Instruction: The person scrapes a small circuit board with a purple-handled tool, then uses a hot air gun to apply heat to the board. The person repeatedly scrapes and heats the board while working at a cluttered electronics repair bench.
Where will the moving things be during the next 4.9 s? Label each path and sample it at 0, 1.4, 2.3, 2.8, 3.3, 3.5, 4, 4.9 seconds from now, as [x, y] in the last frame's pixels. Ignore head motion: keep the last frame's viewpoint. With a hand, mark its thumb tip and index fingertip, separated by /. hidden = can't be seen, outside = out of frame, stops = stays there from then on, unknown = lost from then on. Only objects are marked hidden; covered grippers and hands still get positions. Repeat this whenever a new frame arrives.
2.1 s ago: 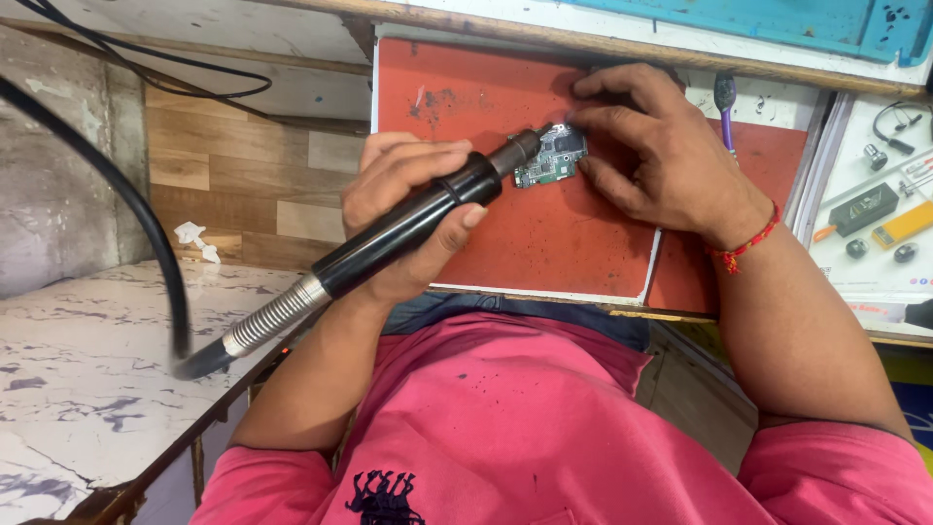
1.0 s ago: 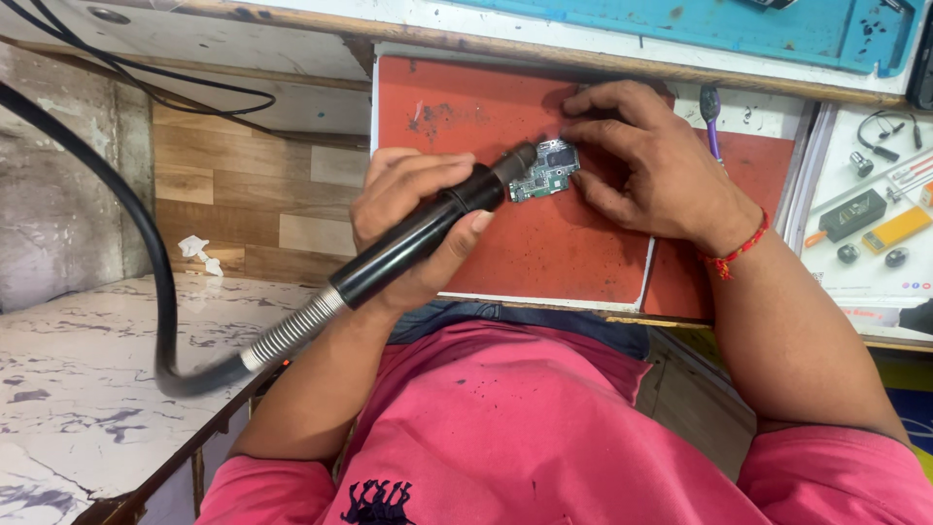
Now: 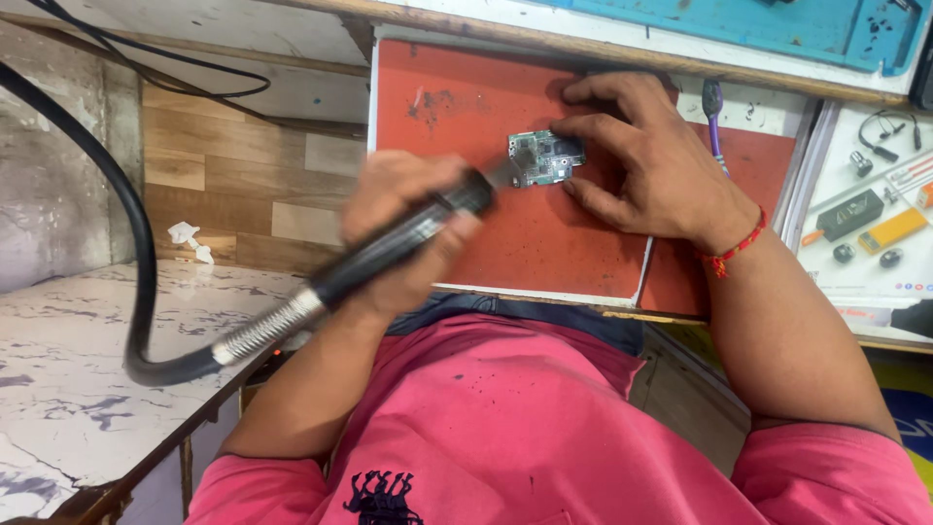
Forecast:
black hot air gun: [398, 241] [419, 243] [434, 262] [397, 238] [413, 256] [391, 233] [411, 249] [393, 231]
left hand: [475, 225]/[455, 176] [496, 231]/[472, 179] [498, 236]/[478, 185] [484, 225]/[469, 173] [482, 237]/[460, 183] [475, 223]/[454, 177] [489, 241]/[467, 187] [485, 223]/[460, 174]
right hand: [578, 186]/[560, 126] [581, 173]/[565, 131] [592, 179]/[577, 135] [597, 174]/[582, 123] [581, 167]/[572, 124] stops

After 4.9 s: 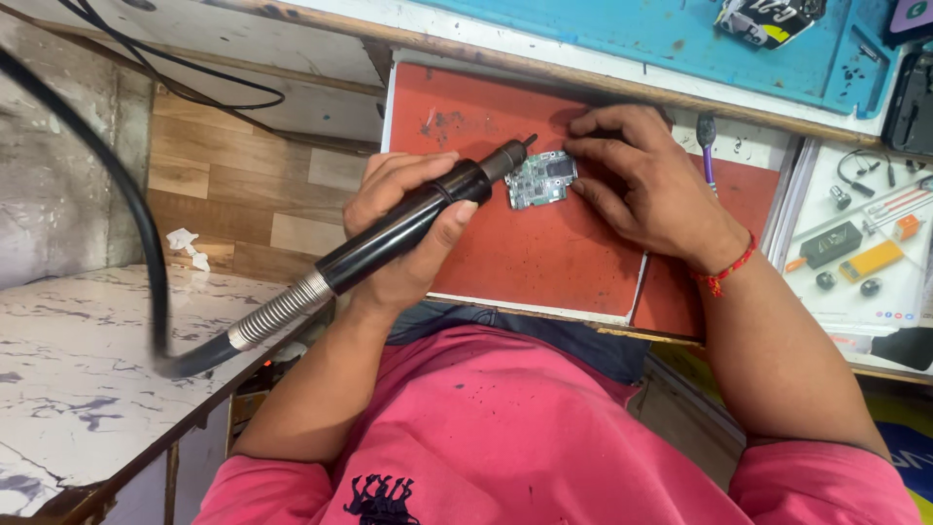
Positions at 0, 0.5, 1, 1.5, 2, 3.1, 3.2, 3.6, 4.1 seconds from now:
black hot air gun: [399, 229] [401, 231] [407, 230] [405, 241] [417, 242] [413, 227] [423, 241] [414, 224] [416, 235]
small green circuit board: [539, 178] [541, 176] [548, 172] [545, 170] [547, 172] [548, 184] [549, 166] [552, 170] [552, 160]
right hand: [581, 183]/[569, 143] [578, 183]/[571, 144] [586, 180]/[578, 142] [585, 178]/[578, 140] [588, 181]/[580, 142] [581, 194]/[575, 149] [582, 185]/[577, 142] [577, 202]/[573, 142] [571, 190]/[572, 131]

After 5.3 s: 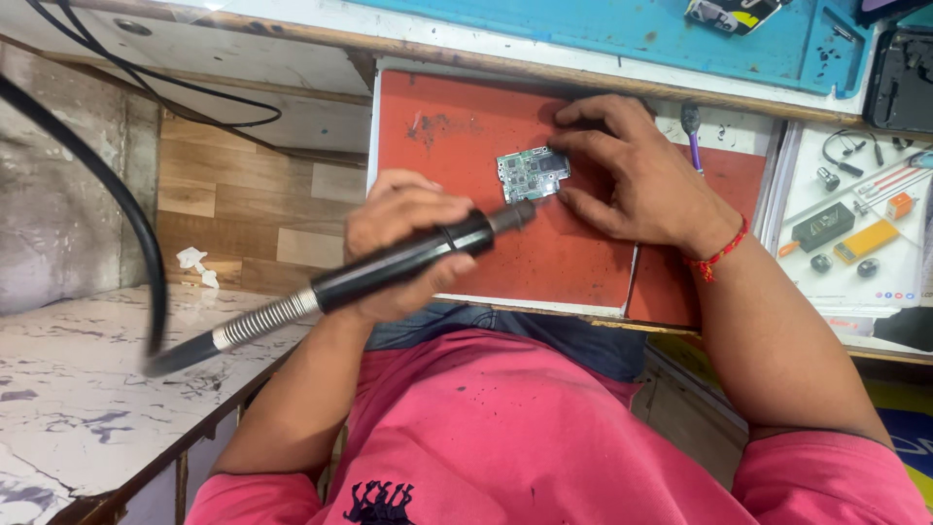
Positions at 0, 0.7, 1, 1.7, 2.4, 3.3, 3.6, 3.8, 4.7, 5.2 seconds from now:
black hot air gun: [401, 262] [397, 247] [391, 243] [402, 254] [415, 260] [417, 266] [403, 244] [411, 257] stops
left hand: [465, 245]/[449, 199] [475, 244]/[462, 199] [464, 224]/[450, 185] [475, 238]/[451, 189] [484, 249]/[463, 192] [483, 250]/[463, 194] [479, 245]/[460, 188] stops
right hand: [574, 199]/[557, 141] [647, 286]/[650, 248] [639, 291]/[637, 234] [573, 206]/[556, 150] [568, 197]/[554, 138] [570, 186]/[553, 147] [567, 187]/[552, 148] [568, 187]/[552, 150] [573, 178]/[555, 139] [567, 181]/[556, 142]

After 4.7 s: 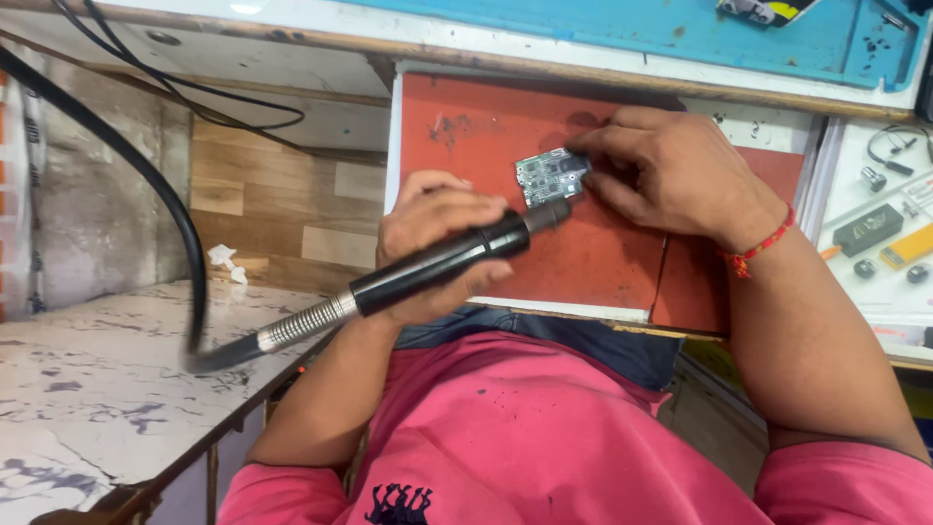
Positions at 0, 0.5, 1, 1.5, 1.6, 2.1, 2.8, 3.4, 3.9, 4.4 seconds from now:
black hot air gun: [437, 265] [435, 265] [417, 248] [413, 239] [431, 262] [422, 259] [435, 256] [426, 241] [413, 236] [418, 235]
small green circuit board: [551, 175] [546, 176] [546, 173] [552, 177] [542, 179] [545, 173] [560, 168] [569, 173] stops
left hand: [501, 251]/[480, 197] [502, 247]/[480, 195] [496, 245]/[475, 193] [497, 246]/[474, 190] [500, 251]/[480, 194] [490, 243]/[468, 187] [500, 237]/[481, 186] [501, 234]/[479, 186] [492, 230]/[472, 184] [493, 229]/[470, 183]
right hand: [597, 179]/[578, 141] [590, 183]/[579, 143] [588, 180]/[581, 141] [589, 183]/[577, 144] [590, 187]/[574, 151] [591, 183]/[581, 148] [581, 200]/[571, 144] [585, 201]/[575, 146] [592, 196]/[577, 141] [595, 189]/[575, 135]

